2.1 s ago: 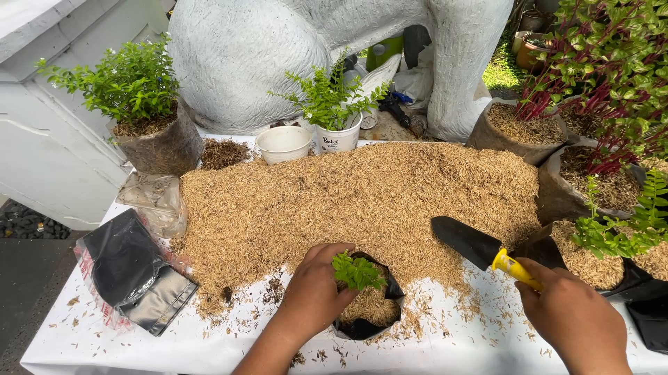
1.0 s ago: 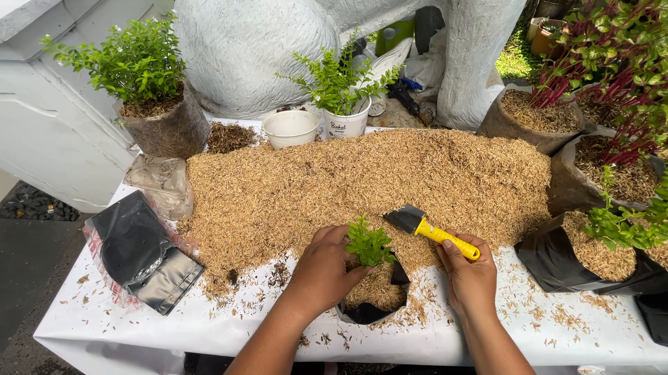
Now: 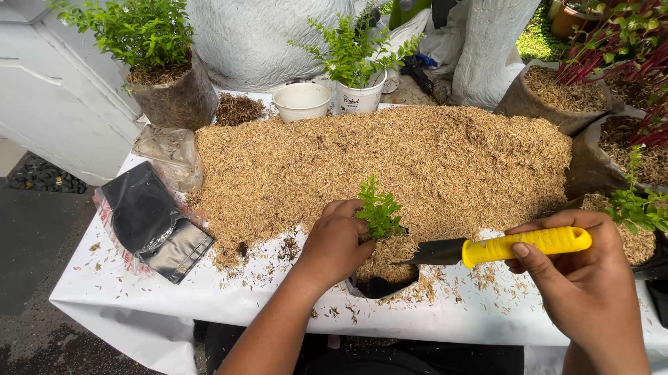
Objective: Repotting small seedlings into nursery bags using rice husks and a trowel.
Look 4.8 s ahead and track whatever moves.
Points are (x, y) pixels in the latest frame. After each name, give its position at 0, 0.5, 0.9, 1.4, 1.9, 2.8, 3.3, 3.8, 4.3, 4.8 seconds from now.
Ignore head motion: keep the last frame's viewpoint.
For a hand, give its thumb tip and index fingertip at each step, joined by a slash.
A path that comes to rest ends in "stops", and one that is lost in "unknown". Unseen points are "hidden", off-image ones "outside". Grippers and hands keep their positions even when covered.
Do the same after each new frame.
yellow-handled trowel: (468, 252) (503, 251) (496, 260) (437, 217) (482, 215) (471, 214) (496, 213) (454, 217) stops
left hand: (375, 245)/(369, 240) (377, 248)/(369, 238) (379, 247)/(367, 251) (384, 243)/(369, 243) (374, 257)/(367, 205) (366, 261)/(364, 207) (373, 259)/(381, 232) (373, 254)/(382, 234) (375, 252)/(367, 249) (374, 313)/(350, 238)
right hand: (521, 251)/(553, 227) (571, 249)/(605, 240) (545, 258)/(560, 250) (475, 231)/(488, 225) (536, 222)/(555, 204) (538, 225)/(571, 206) (550, 218)/(578, 211) (483, 243)/(488, 226) (415, 259)/(417, 231) (388, 303)/(386, 268)

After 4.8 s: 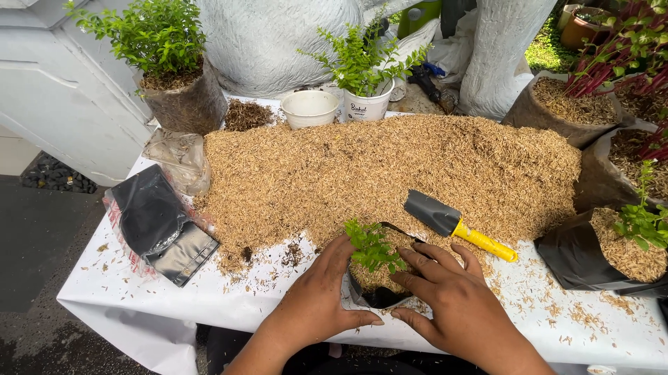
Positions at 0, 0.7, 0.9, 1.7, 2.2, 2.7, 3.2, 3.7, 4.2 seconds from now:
yellow-handled trowel: (459, 226) (459, 226) (459, 226) (459, 226) (459, 226) (459, 226) (459, 226) (458, 225) (498, 210)
black nursery bag with seedling: (382, 269) (388, 263) (385, 266) (385, 266) (385, 266) (387, 262) (387, 256) (393, 256) (391, 263)
left hand: (378, 323)/(354, 246) (386, 292)/(367, 253) (390, 300)/(362, 266) (388, 302)/(364, 276) (394, 308)/(347, 239) (397, 305)/(348, 232) (397, 299)/(353, 229) (393, 296)/(352, 229) (392, 306)/(347, 240)
right hand: (392, 314)/(391, 278) (382, 303)/(389, 254) (388, 310)/(389, 272) (399, 310)/(405, 288) (387, 315)/(391, 300) (401, 313)/(397, 301) (395, 306)/(388, 261) (479, 250)/(487, 230) (521, 244)/(544, 239)

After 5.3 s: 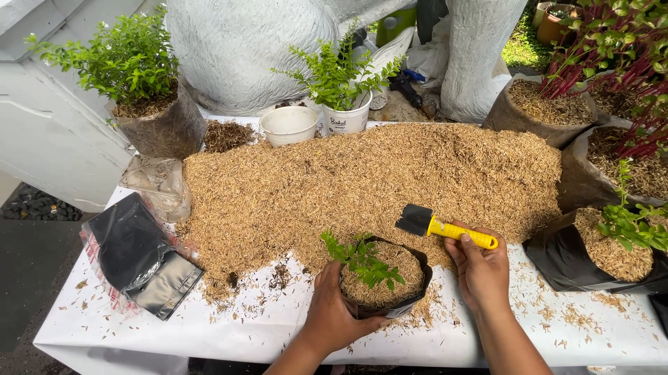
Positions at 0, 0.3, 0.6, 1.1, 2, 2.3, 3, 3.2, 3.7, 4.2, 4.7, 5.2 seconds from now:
yellow-handled trowel: (432, 224) (456, 220) (483, 229) (494, 243) (505, 251) (504, 246) (431, 217) (445, 215) (506, 243) (499, 257) (506, 246) (463, 244)
left hand: (386, 321)/(340, 257) (388, 320)/(342, 253) (389, 319)/(342, 251) (389, 319)/(342, 252) (391, 321)/(350, 258) (387, 323)/(337, 259) (389, 323)/(340, 260) (388, 322)/(340, 259) (396, 310)/(349, 244) (396, 309)/(356, 248) (397, 315)/(349, 250) (395, 319)/(351, 254)
right hand: (465, 237)/(478, 231) (496, 232)/(511, 226) (537, 233)/(553, 218) (563, 260)/(600, 238) (567, 261)/(602, 248) (552, 251)/(579, 250) (466, 229)/(480, 223) (482, 229)/(498, 222) (570, 246)/(588, 232) (567, 250)/(594, 234) (582, 247)/(616, 230) (506, 247)/(522, 244)

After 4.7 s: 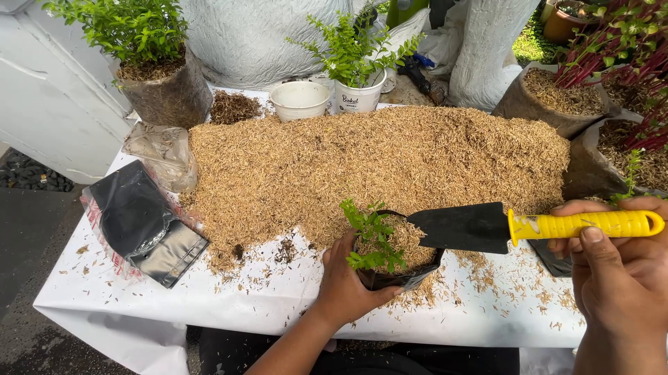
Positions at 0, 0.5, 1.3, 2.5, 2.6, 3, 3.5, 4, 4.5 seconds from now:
yellow-handled trowel: (516, 227) (466, 228) (459, 203) (465, 192) (479, 196) (514, 226) (493, 246) (522, 257) (532, 255)
black nursery bag with seedling: (396, 251) (396, 254) (401, 256) (400, 266) stops
left hand: (400, 292)/(355, 228) (399, 296)/(357, 232) (396, 285)/(392, 239) (409, 252)/(404, 232) (404, 254)/(399, 219) (384, 276)/(398, 239) (406, 244)/(395, 236) (375, 258)/(378, 227) (392, 296)/(387, 271)
right hand: (591, 230)/(627, 214) (509, 232)/(524, 230) (502, 211)/(519, 205) (515, 172)/(527, 148) (531, 179)/(546, 158) (572, 209)/(590, 187) (550, 224)/(566, 204) (598, 233)/(615, 219) (617, 246)/(632, 231)

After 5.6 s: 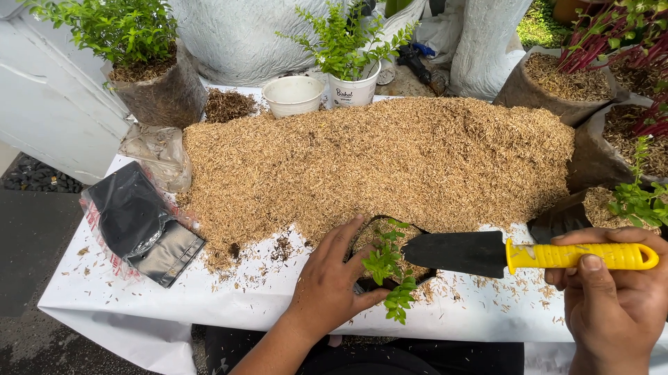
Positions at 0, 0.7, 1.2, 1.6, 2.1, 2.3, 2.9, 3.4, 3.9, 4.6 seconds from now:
yellow-handled trowel: (514, 255) (510, 251) (511, 254) (524, 269) (500, 260) (489, 262) (509, 255) (498, 250) (487, 255) (503, 266)
left hand: (386, 291)/(360, 270) (363, 285)/(346, 283) (390, 296)/(375, 234) (384, 287)/(358, 249) (384, 253)/(380, 235) (378, 251)/(377, 236) (386, 290)/(357, 268) (393, 295)/(371, 243) (393, 294)/(364, 265) (394, 303)/(344, 230)
right hand: (596, 256)/(622, 245) (587, 257)/(616, 248) (589, 260)/(617, 249) (605, 265)/(626, 249) (568, 255)/(590, 239) (555, 257)/(573, 241) (579, 252)/(600, 241) (568, 257)/(595, 249) (556, 273)/(588, 267) (578, 281)/(608, 272)

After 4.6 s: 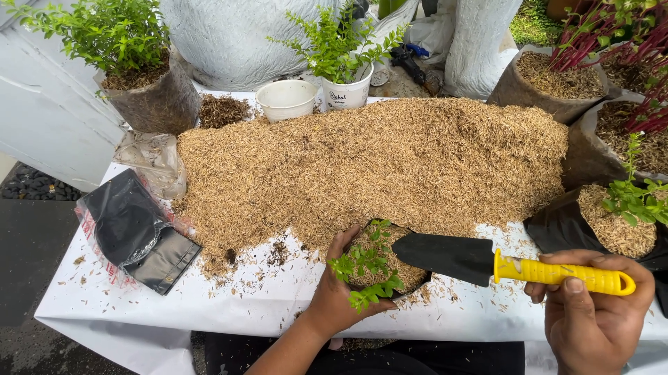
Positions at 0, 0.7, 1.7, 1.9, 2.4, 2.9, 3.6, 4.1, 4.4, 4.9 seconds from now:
yellow-handled trowel: (500, 266) (502, 274) (537, 268) (499, 281) (454, 242) (488, 233) (497, 264) (494, 279) (485, 282) (511, 275)
left hand: (392, 305)/(340, 233) (392, 304)/(352, 229) (391, 301)/(353, 233) (389, 299)/(355, 233) (389, 301)/(353, 233) (385, 290)/(374, 237) (386, 254)/(379, 235) (388, 243)/(380, 234) (388, 247)/(377, 224) (378, 299)/(374, 271)
right hand: (574, 279)/(604, 270) (579, 277)/(598, 262) (536, 311)/(558, 318) (494, 324)/(511, 326) (483, 277)/(490, 268) (545, 261)/(558, 254) (580, 279)/(605, 266) (584, 277)/(605, 265) (570, 283)/(591, 272) (603, 282)/(621, 274)

